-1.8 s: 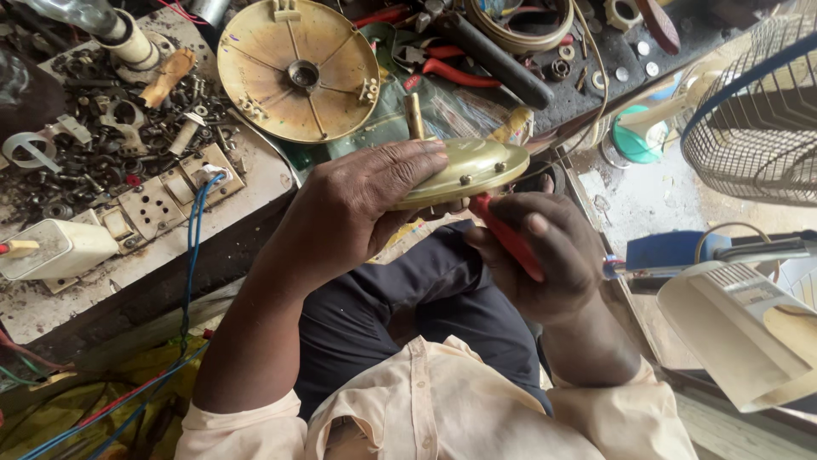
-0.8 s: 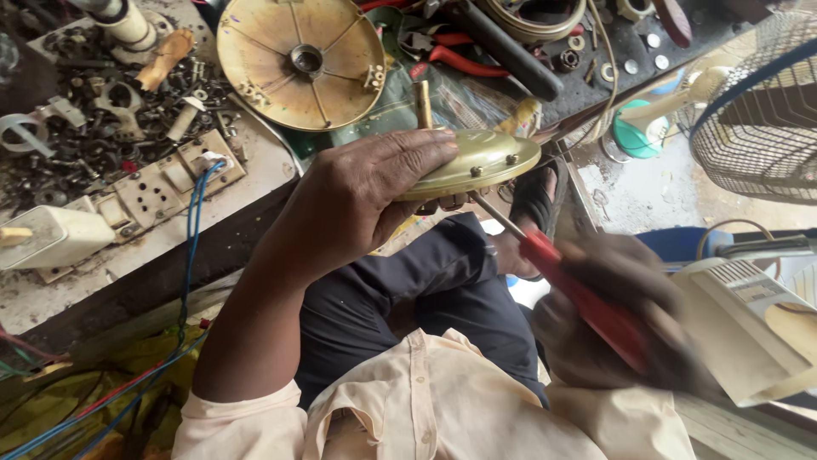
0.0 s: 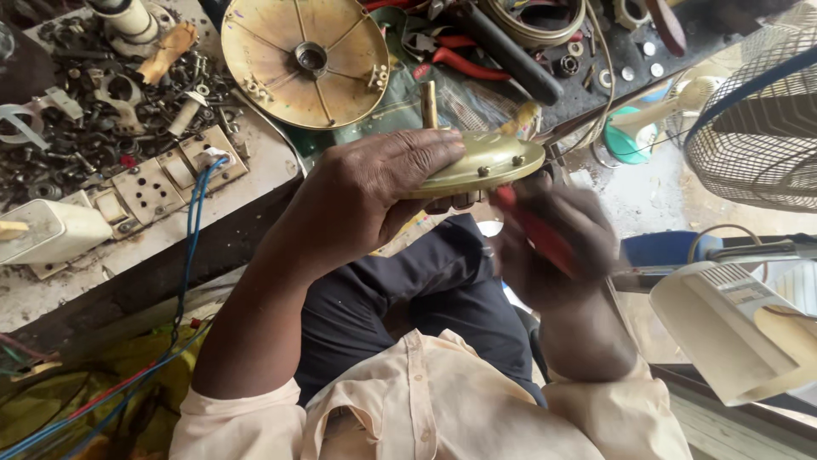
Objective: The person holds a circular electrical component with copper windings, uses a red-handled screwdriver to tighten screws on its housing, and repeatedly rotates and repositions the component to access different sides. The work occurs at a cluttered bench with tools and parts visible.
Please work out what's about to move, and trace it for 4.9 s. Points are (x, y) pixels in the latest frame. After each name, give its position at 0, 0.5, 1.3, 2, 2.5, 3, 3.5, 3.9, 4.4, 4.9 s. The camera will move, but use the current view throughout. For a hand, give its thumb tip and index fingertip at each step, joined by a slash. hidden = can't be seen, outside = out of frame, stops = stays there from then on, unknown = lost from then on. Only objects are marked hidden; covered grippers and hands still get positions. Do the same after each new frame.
red-handled screwdriver: (517, 213) (527, 215) (568, 256) (599, 312) (503, 213) (520, 192) (530, 200) (539, 196) (592, 245) (614, 262)
left hand: (432, 201)/(460, 144) (426, 196)/(454, 138) (428, 200)/(448, 143) (425, 200)/(449, 144) (434, 199)/(441, 156) (462, 179)/(459, 150) (456, 191)/(455, 186) (476, 212)/(467, 166) stops
right hand: (520, 220)/(551, 192) (506, 230)/(565, 206) (593, 225)/(569, 218) (541, 266)/(589, 231) (466, 200)/(510, 148) (489, 182)/(525, 137) (502, 185)/(538, 140) (523, 195)/(560, 138) (611, 257)/(657, 209) (639, 282)/(691, 246)

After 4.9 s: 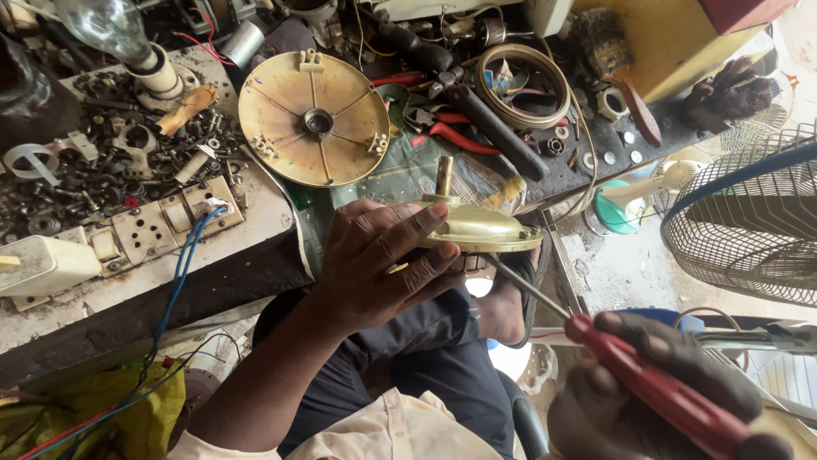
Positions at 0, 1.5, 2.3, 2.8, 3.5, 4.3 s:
red-handled screwdriver: (594, 337) (540, 284) (519, 273) (554, 302) (568, 304) (522, 276)
left hand: (463, 280)/(456, 244) (450, 266)/(446, 237) (464, 268)/(446, 232) (465, 269)/(444, 232) (466, 271)/(440, 221) (453, 264)/(451, 234)
right hand: (616, 360)/(666, 330) (544, 300)/(596, 284) (521, 290)/(557, 277) (565, 363)/(602, 311) (574, 326)/(613, 312) (517, 307)/(552, 272)

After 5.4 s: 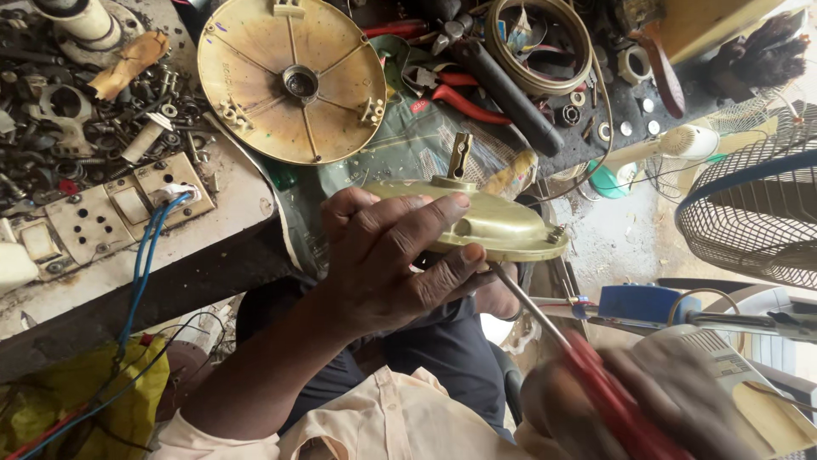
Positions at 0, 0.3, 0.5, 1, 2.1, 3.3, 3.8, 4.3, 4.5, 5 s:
gold fan motor housing with copper windings: (470, 227) (467, 223) (469, 226) (474, 227) (471, 221) (474, 222) (483, 212) (473, 218) stops
red-handled screwdriver: (582, 358) (603, 351) (584, 352) (518, 289) (594, 353) (589, 333) (595, 316) (547, 282) (581, 318) (587, 333)
left hand: (485, 272)/(478, 246) (490, 284)/(480, 243) (483, 270)/(479, 246) (486, 273)/(485, 247) (479, 267)/(485, 247) (485, 272)/(488, 247) (502, 276)/(497, 238) (500, 279)/(493, 233) (497, 281)/(490, 237) (503, 273)/(494, 239)
right hand: (575, 371)/(602, 327) (616, 404)/(642, 356) (629, 409)/(656, 362) (580, 357)/(615, 329) (642, 359)/(655, 340) (632, 391)/(647, 354) (667, 392)/(686, 368) (560, 321)/(589, 301) (632, 372)/(660, 351) (559, 334)/(591, 318)

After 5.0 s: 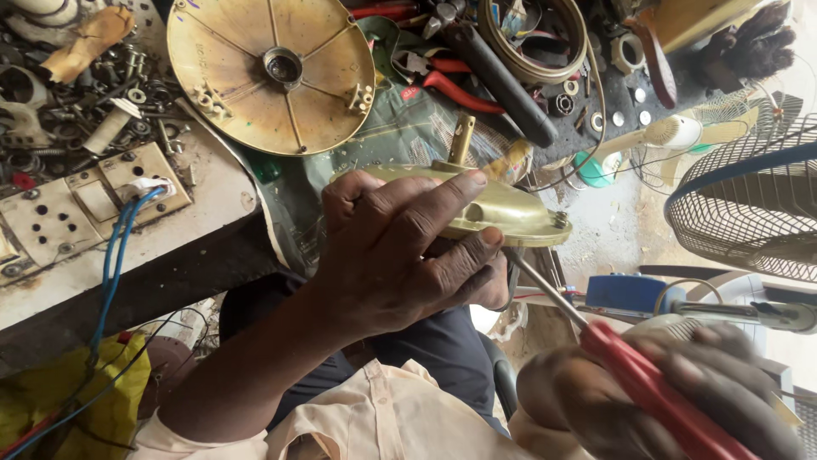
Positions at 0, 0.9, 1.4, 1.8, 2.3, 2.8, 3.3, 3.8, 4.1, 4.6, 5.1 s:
gold fan motor housing with copper windings: (475, 208) (477, 211) (489, 222) (541, 208) (484, 117) (444, 107) (434, 109) (452, 91) (454, 97) (448, 106) (458, 117)
red-handled screwdriver: (605, 342) (562, 296) (708, 349) (568, 151) hidden hidden hidden outside stops
left hand: (503, 268)/(496, 233) (480, 261)/(492, 237) (499, 269)/(492, 214) (532, 242)/(525, 118) (515, 112)/outside (427, 20)/(418, 5) (433, 38)/outside (462, 70)/outside (463, 70)/outside (459, 68)/outside (454, 66)/(491, 9)
right hand: (562, 332)/(595, 316) (559, 322)/(613, 318) (701, 338)/(742, 353) (592, 199)/(620, 200) (562, 105)/(571, 89) (548, 101)/(555, 83) (506, 154)/(562, 101) (435, 190)/(541, 50) (435, 188)/(533, 67) (530, 169)/(592, 65) (535, 185)/(563, 97)

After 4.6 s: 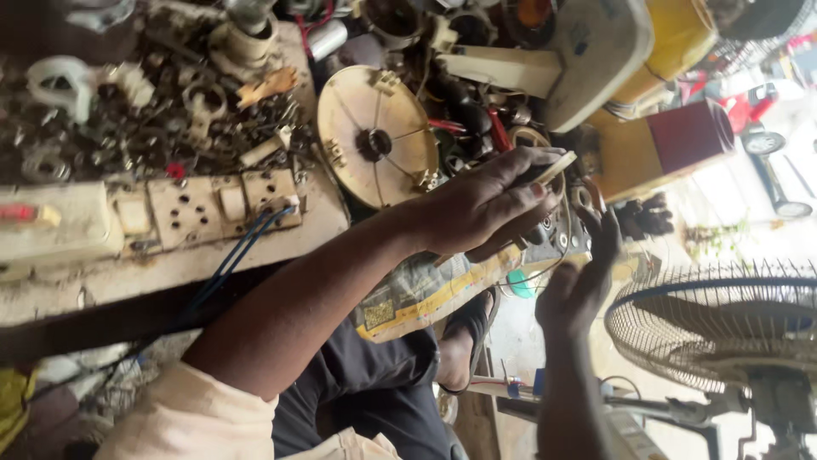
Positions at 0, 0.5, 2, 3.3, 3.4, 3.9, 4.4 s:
left hand: (540, 192)/(555, 155) (539, 190)/(553, 164) (537, 203)/(539, 153) (537, 199)/(541, 157) stops
right hand: (566, 262)/(601, 209) (552, 276)/(566, 223) (549, 247)/(552, 224) (538, 244)/(549, 226) stops

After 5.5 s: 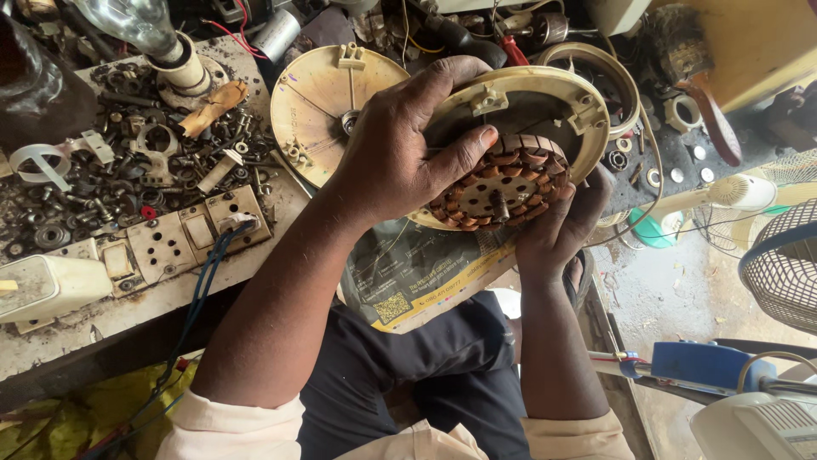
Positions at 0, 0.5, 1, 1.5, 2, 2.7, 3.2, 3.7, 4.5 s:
gold fan motor housing with copper windings: (504, 153) (509, 151) (474, 203) (483, 120) (501, 127) (524, 137) (480, 161) (478, 182) (467, 152)
left hand: (495, 133)/(484, 70) (501, 132)/(491, 67) (463, 166)/(440, 143) (552, 130)/(537, 109) (537, 146)/(521, 127) (569, 146)/(553, 123) (457, 110)/(438, 92) (457, 130)/(472, 116) (459, 110)/(471, 91)
right hand: (571, 188)/(579, 159) (575, 185)/(582, 156) (512, 227)/(547, 203) (550, 437)/(564, 393) (522, 407)/(523, 370) (540, 455)/(556, 407) (528, 415)/(541, 358) (482, 258)/(446, 232) (541, 171)/(574, 116)

